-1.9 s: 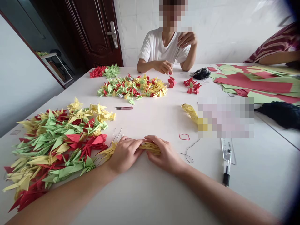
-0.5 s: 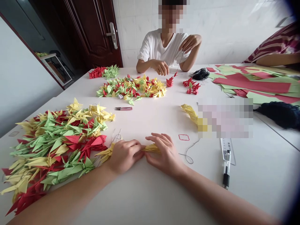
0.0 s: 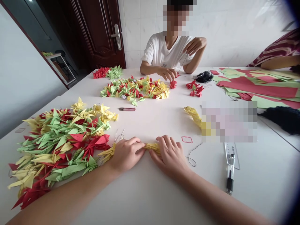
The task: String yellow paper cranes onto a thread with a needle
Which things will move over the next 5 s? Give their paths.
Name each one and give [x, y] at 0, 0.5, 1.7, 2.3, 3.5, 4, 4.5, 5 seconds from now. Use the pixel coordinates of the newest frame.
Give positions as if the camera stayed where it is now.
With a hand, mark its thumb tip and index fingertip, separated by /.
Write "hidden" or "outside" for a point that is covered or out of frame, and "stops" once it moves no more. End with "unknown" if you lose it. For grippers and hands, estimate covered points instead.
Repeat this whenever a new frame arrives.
left hand: [144, 147]/[145, 147] [145, 155]/[146, 149] [146, 149]/[146, 144] [146, 149]/[147, 144] [146, 149]/[148, 145] [146, 149]/[147, 144] [149, 153]/[147, 144] [152, 157]/[149, 142]
right hand: [151, 149]/[155, 143] [148, 156]/[146, 141] [155, 150]/[147, 143] [151, 149]/[146, 144] [149, 152]/[146, 142] [151, 153]/[146, 139] [153, 153]/[145, 143] [149, 153]/[144, 144]

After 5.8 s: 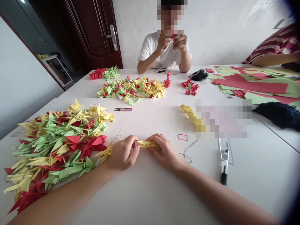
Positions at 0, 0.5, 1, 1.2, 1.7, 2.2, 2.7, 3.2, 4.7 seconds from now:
string of yellow paper cranes on black thread: [147, 144] [146, 148] [147, 145] [149, 144] [148, 144] [146, 144] [144, 143] [144, 145] [143, 153]
left hand: [138, 145]/[139, 144] [141, 151]/[141, 149] [143, 150]/[143, 144] [136, 153]/[140, 140] [125, 148]/[123, 145] [137, 148]/[135, 145] [137, 146]/[138, 143] [140, 151]/[142, 144] [122, 150]/[126, 157]
right hand: [150, 148]/[146, 144] [146, 153]/[142, 148] [148, 146]/[144, 144] [151, 144]/[147, 143] [152, 144]/[147, 144] [153, 145]/[147, 143] [151, 151]/[146, 136] [145, 149]/[143, 144] [146, 156]/[142, 153]

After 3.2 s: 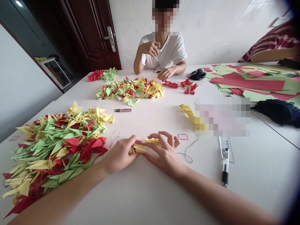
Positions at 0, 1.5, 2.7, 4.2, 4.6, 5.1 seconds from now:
string of yellow paper cranes on black thread: [144, 146] [144, 154] [145, 155] [143, 152] [144, 153] [144, 155]
left hand: [140, 152]/[142, 145] [122, 152]/[127, 159] [130, 164]/[133, 161] [136, 156]/[130, 159] [137, 156]/[137, 156] [129, 155]/[137, 151]
right hand: [146, 150]/[144, 145] [147, 156]/[142, 154] [158, 150]/[151, 149] [147, 151]/[144, 149] [146, 157]/[141, 149] [149, 157]/[144, 153]

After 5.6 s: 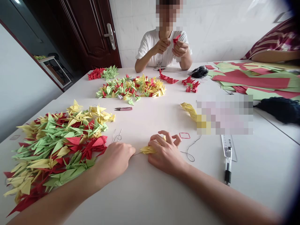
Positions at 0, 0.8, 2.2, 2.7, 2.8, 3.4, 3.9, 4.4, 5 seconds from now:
left hand: [121, 155]/[126, 161] [125, 153]/[127, 159] [134, 149]/[131, 153] [136, 149]/[138, 147] [135, 148]/[137, 149] [137, 149]/[139, 149] [139, 152]/[141, 148] [137, 149]/[138, 152] [140, 161]/[141, 147]
right hand: [154, 153]/[152, 150] [152, 151]/[149, 145] [155, 147]/[146, 142] [148, 147]/[146, 144] [148, 147]/[146, 145] [146, 151]/[142, 142] [148, 149]/[141, 144] [145, 156]/[139, 141] [142, 163]/[138, 141]

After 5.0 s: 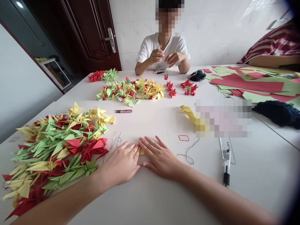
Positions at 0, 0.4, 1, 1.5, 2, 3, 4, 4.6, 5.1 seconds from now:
string of yellow paper cranes on black thread: [142, 152] [142, 152] [139, 151] [142, 147] [142, 148] [141, 148] [139, 150] [137, 144] [138, 144]
left hand: [140, 163]/[141, 149] [137, 162]/[140, 152] [129, 160]/[123, 156] [127, 161]/[120, 151] [113, 172]/[116, 160] [127, 164]/[121, 145] [103, 161]/[107, 169] [120, 137]/[116, 144] [121, 134]/[116, 137]
right hand: [142, 165]/[138, 143] [142, 163]/[137, 143] [147, 154]/[139, 145] [152, 149]/[145, 141] [151, 150]/[145, 143] stops

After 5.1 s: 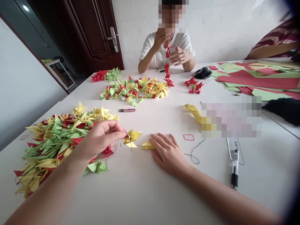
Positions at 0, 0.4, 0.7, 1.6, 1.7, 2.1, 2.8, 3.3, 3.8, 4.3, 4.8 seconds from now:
string of yellow paper cranes on black thread: [142, 143] [142, 150] [141, 148] [138, 150] [139, 151] [138, 148] [139, 144] [150, 160] [149, 158] [148, 158] [150, 161]
left hand: [126, 132]/[120, 136] [133, 141]/[129, 145] [134, 145]/[128, 148] [131, 142]/[110, 138] [131, 142]/[110, 139] [129, 135]/[112, 137] [127, 137]/[108, 137] [142, 157]/[121, 157] [120, 147]/[101, 145] [97, 140]/[85, 142] [129, 161]/[125, 155]
right hand: [154, 149]/[149, 141] [155, 149]/[149, 141] [155, 149]/[149, 141] [154, 149]/[149, 141] [154, 149]/[149, 141] [154, 149]/[149, 141] [154, 149]/[151, 134] [147, 167]/[143, 155] [153, 162]/[145, 155] [151, 162]/[144, 156] [158, 184]/[143, 166]

